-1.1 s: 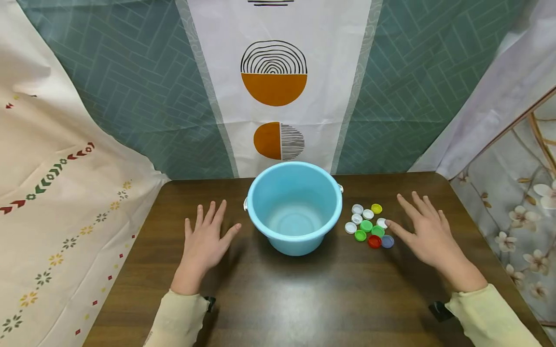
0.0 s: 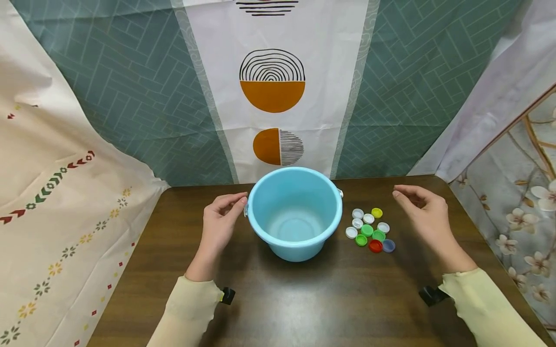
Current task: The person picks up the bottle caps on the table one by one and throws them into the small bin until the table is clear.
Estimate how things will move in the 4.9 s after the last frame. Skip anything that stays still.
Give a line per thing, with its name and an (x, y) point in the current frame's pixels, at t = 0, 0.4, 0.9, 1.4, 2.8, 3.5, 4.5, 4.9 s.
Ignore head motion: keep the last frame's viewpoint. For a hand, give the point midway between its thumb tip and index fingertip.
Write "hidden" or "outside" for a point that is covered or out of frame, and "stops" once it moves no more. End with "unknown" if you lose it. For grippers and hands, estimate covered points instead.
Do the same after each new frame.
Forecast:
yellow bottle cap: (377, 213) (377, 213) (377, 213) (377, 213) (377, 210) (386, 204) (375, 192) (362, 185)
right hand: (394, 191) (388, 194) (382, 213) (376, 217) (377, 214) (385, 206) (374, 193) (362, 186)

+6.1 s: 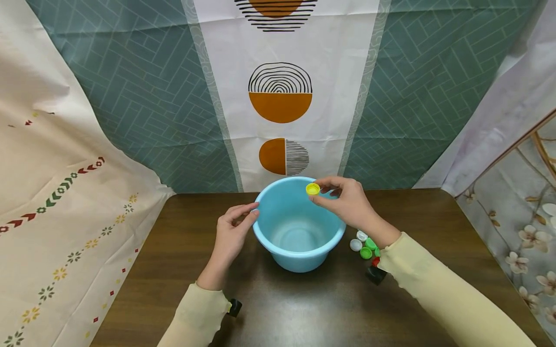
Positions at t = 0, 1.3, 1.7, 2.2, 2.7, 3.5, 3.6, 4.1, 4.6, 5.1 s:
yellow bottle cap: (313, 189) (295, 205) (304, 231) stops
right hand: (310, 192) (293, 197) (300, 194) (335, 183) (379, 198) (399, 245) (398, 249) (394, 262) stops

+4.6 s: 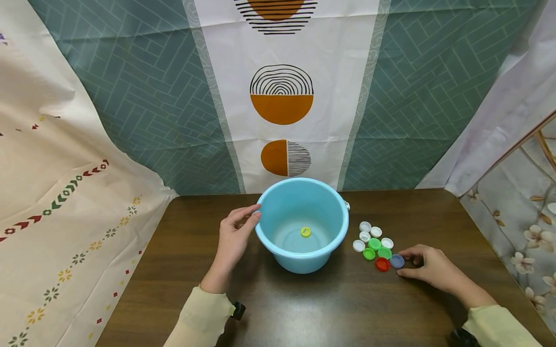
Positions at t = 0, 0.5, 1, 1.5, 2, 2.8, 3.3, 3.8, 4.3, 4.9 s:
translucent blue bottle cap: (397, 261) (397, 259) (402, 248) (396, 227) (381, 204) (360, 182) (342, 179) (326, 182) (310, 188) (303, 191)
right hand: (395, 264) (394, 262) (398, 250) (395, 230) (379, 207) (358, 185) (340, 182) (324, 185) (307, 191) (300, 195)

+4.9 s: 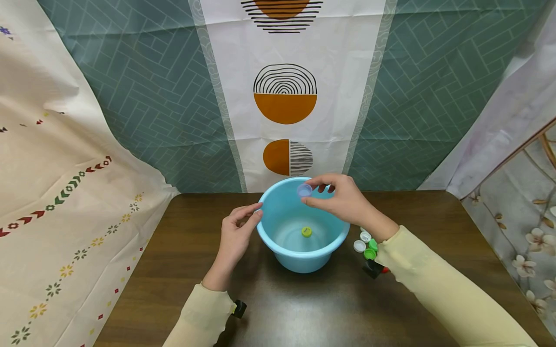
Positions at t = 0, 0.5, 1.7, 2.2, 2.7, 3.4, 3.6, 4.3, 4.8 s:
translucent blue bottle cap: (305, 191) (302, 191) (317, 230) stops
right hand: (302, 194) (301, 194) (334, 184) (374, 193) (394, 216) (394, 247) (390, 248) (385, 246) (388, 241)

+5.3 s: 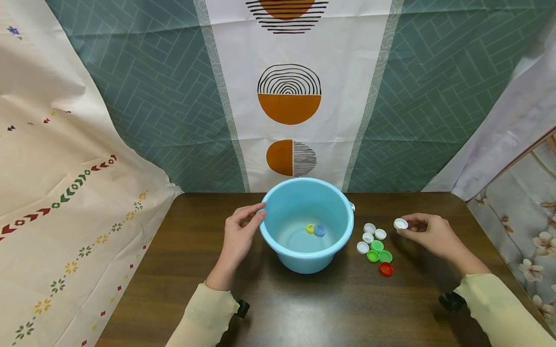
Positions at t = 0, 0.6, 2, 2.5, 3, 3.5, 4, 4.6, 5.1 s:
white bottle cap: (400, 224) (393, 206) (339, 179) (317, 184) (308, 188) (304, 190) (318, 240) stops
right hand: (398, 226) (390, 210) (336, 181) (314, 186) (305, 191) (300, 194) (303, 193) (335, 183) (368, 189)

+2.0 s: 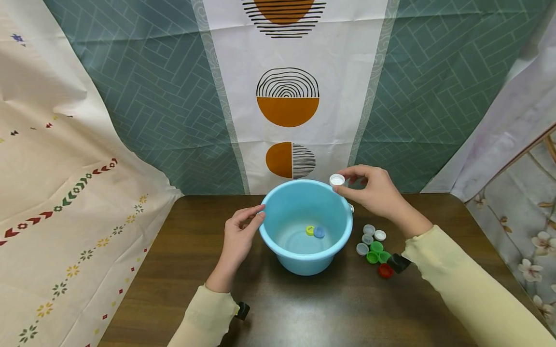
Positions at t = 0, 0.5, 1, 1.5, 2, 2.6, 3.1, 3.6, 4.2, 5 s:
white bottle cap: (337, 180) (316, 186) (307, 190) (303, 192) (318, 241) stops
right hand: (334, 183) (312, 188) (304, 193) (299, 195) (302, 194) (333, 184) (367, 190) (386, 205) (389, 226) (378, 236)

